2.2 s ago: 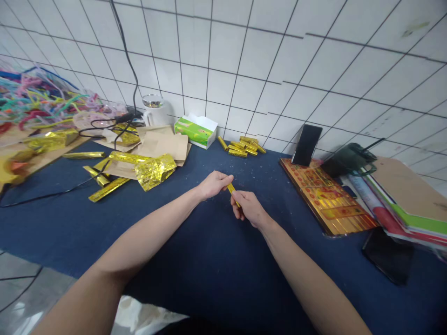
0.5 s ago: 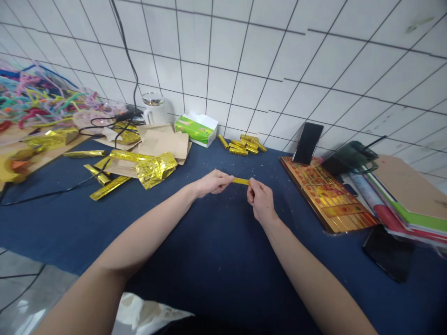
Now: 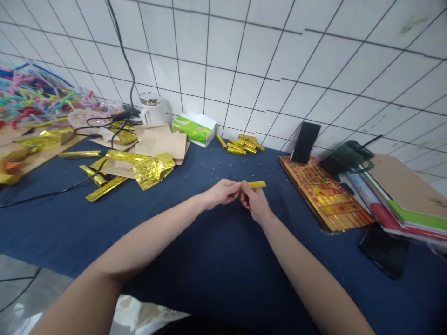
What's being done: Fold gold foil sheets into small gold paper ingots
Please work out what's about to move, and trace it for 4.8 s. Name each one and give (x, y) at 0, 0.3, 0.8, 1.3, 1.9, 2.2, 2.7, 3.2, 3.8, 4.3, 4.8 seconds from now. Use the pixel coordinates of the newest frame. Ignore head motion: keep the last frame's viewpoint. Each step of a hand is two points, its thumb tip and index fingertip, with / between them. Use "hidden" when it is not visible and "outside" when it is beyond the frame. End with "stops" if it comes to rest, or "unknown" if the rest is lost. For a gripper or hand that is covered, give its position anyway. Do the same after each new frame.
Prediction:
folded gold foil strip: (253, 185) (254, 187) (234, 180) (228, 180) (233, 182) (245, 184) (245, 186) (239, 182) (233, 182) stops
left hand: (244, 182)/(233, 195) (244, 185)/(233, 197) (231, 169)/(220, 181) (243, 181)/(229, 188) (230, 166)/(219, 183) (242, 180)/(229, 195) (243, 181)/(231, 195) (232, 170)/(223, 186) (231, 174)/(225, 180) (240, 184)/(235, 184) (233, 170)/(230, 178)
right hand: (243, 181)/(243, 198) (246, 179)/(249, 200) (240, 184)/(242, 199) (233, 189)/(237, 205) (241, 185)/(244, 201) (257, 175)/(257, 189) (249, 177)/(253, 196) (249, 178)/(249, 193) (240, 185)/(239, 194) stops

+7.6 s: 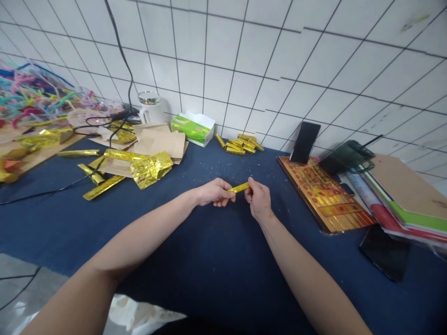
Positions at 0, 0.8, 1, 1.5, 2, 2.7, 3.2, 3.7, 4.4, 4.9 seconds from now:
folded gold foil strip: (240, 188) (228, 182) (227, 183) (242, 180) (242, 188) (237, 185) (248, 187) (234, 183) (231, 180) (229, 184)
left hand: (238, 195)/(235, 201) (232, 176)/(224, 180) (231, 172)/(221, 177) (239, 188)/(233, 192) (241, 192)/(234, 196) (232, 187)/(226, 192) (242, 192)/(237, 198) (230, 177)/(224, 183) (230, 181)/(230, 176) (236, 186)/(233, 186)
right hand: (248, 178)/(249, 192) (234, 189)/(235, 201) (229, 194)/(232, 204) (246, 178)/(246, 194) (247, 179)/(250, 193) (248, 178)/(248, 192) (241, 181)/(244, 195) (242, 180)/(243, 197) (239, 184)/(236, 190) (235, 187)/(233, 194)

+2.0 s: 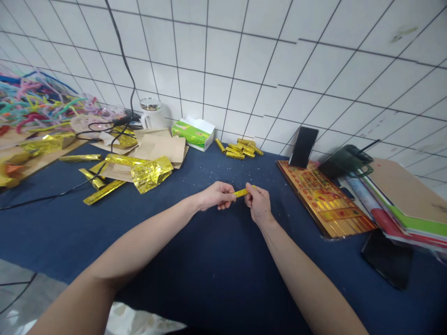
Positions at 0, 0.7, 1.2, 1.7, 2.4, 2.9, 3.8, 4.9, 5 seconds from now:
folded gold foil strip: (242, 193) (237, 190) (247, 192) (233, 188) stops
left hand: (240, 196)/(233, 200) (232, 192)/(226, 197) (242, 197)/(237, 203) (229, 182)/(223, 187) (229, 186)/(229, 180) (235, 190)/(232, 190) (226, 177)/(221, 178) (234, 185)/(230, 188) (231, 181)/(228, 186)
right hand: (247, 183)/(249, 197) (247, 182)/(248, 196) (240, 186)/(243, 199) (241, 185)/(242, 201) (238, 189)/(235, 194) (235, 192)/(232, 198) (237, 189)/(235, 195) (235, 190)/(231, 196) (236, 190)/(231, 194)

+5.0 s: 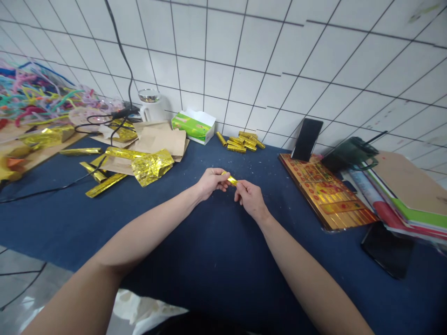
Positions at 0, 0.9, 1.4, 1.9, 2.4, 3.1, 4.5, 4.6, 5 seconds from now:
folded gold foil strip: (232, 181) (241, 185) (243, 189) (243, 189) (242, 182) (237, 183) (246, 199) (245, 193) (235, 171)
left hand: (232, 174)/(230, 179) (236, 194)/(233, 194) (241, 199)/(239, 198) (244, 201)/(240, 196) (241, 188)/(237, 192) (235, 184)/(236, 186) (240, 191)/(238, 185) (237, 186)/(234, 183) (224, 173)/(221, 173)
right hand: (237, 183)/(232, 187) (254, 174)/(249, 183) (247, 177)/(248, 189) (248, 176)/(252, 190) (250, 175)/(247, 182) (247, 177)/(249, 176) (241, 179)/(244, 181) (246, 175)/(246, 179) (247, 176)/(250, 176)

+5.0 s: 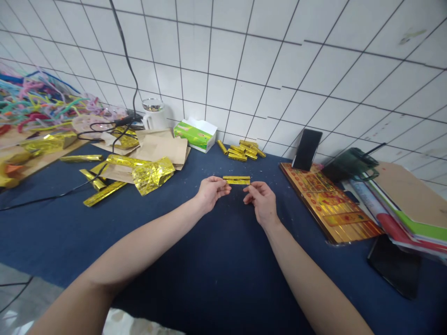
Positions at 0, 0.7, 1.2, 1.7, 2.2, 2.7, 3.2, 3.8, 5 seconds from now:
folded gold foil strip: (237, 181) (243, 184) (237, 191) (236, 191) (237, 194) (239, 195) (239, 193) stops
left hand: (226, 182)/(223, 182) (232, 182)/(229, 185) (234, 190)/(236, 189) (234, 189)/(237, 187) (232, 193)/(238, 190) (234, 191)/(241, 190) (234, 189)/(241, 187) (233, 196)/(248, 189) (235, 199)/(247, 193)
right hand: (250, 186)/(252, 186) (253, 184)/(254, 187) (248, 188)/(248, 190) (247, 189)/(248, 191) (247, 189)/(248, 192) (245, 190)/(245, 192) (242, 191)/(245, 198) (252, 187)/(253, 191) (246, 187)/(251, 181)

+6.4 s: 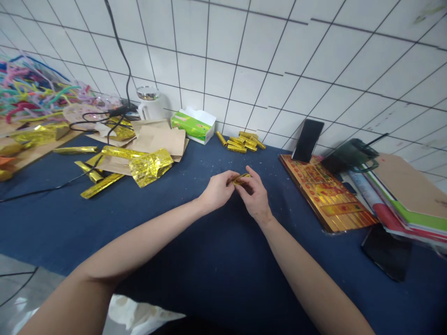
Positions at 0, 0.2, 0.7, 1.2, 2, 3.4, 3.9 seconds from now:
left hand: (231, 184)/(240, 177) (231, 183)/(241, 177) (232, 182)/(241, 177) (232, 184)/(241, 176) (233, 183)/(240, 175) (232, 173)/(228, 173) (238, 178)/(233, 180)
right hand: (238, 186)/(236, 181) (239, 186)/(237, 182) (241, 184)/(236, 179) (240, 185)/(235, 182) (241, 182)/(249, 171) (252, 175)/(251, 177) (250, 176)/(248, 176)

